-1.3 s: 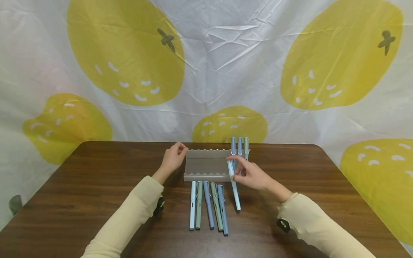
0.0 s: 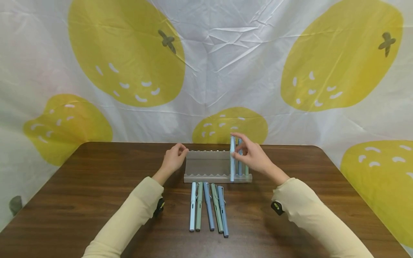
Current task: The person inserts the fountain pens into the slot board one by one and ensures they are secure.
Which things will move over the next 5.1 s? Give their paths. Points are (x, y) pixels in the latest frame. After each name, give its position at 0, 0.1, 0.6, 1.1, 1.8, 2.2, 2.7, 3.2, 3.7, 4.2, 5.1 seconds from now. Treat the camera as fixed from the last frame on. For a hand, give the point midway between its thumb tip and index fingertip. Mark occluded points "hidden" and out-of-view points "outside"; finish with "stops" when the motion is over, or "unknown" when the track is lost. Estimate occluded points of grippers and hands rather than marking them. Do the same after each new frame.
right hand: (232, 143) (232, 143) (231, 140) (230, 143) (229, 146) (228, 146) (228, 145) (227, 144) (227, 144) (227, 143) (227, 164)

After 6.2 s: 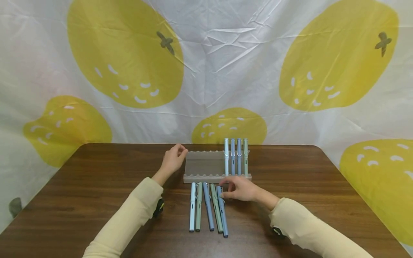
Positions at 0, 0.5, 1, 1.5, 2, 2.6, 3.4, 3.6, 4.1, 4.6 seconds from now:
blue fountain pen: (223, 211) (223, 212) (233, 213) (231, 214) (233, 207) (232, 199) (229, 182) (228, 178) (227, 170) (225, 162)
right hand: (221, 186) (222, 187) (224, 188) (222, 191) (223, 183) (226, 174) (227, 158) (227, 155) (226, 149) (225, 142)

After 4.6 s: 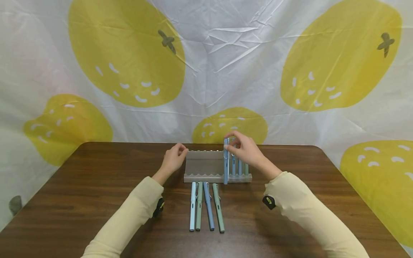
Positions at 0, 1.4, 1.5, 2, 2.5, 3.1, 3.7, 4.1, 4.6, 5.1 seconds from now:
right hand: (225, 142) (223, 142) (223, 142) (222, 144) (222, 145) (222, 144) (222, 144) (223, 143) (223, 158) (221, 170)

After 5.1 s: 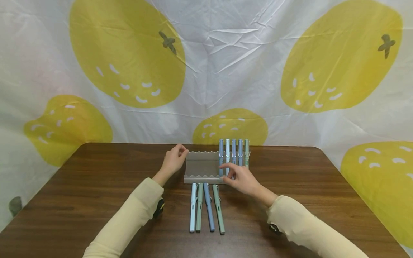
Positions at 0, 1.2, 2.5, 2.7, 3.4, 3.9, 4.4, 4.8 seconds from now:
green fountain pen: (219, 209) (219, 209) (225, 212) (225, 208) (223, 194) (221, 181) (220, 168) (218, 160)
right hand: (222, 171) (217, 184) (216, 188) (216, 184) (218, 168) (217, 157) (219, 147) (219, 140)

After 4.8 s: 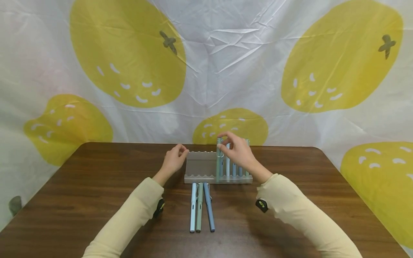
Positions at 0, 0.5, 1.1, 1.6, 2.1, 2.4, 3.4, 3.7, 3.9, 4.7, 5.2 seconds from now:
right hand: (219, 140) (222, 139) (218, 144) (217, 146) (216, 146) (216, 145) (215, 147) (213, 157) (213, 162) (210, 180) (209, 185)

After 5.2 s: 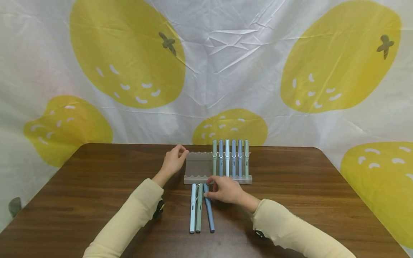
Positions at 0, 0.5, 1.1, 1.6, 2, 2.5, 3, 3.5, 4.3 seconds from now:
blue fountain pen: (209, 208) (216, 211) (218, 214) (221, 215) (220, 210) (217, 196) (215, 180) (213, 166) (211, 157)
right hand: (208, 186) (212, 187) (209, 191) (210, 193) (211, 186) (211, 172) (211, 157) (212, 146) (212, 139)

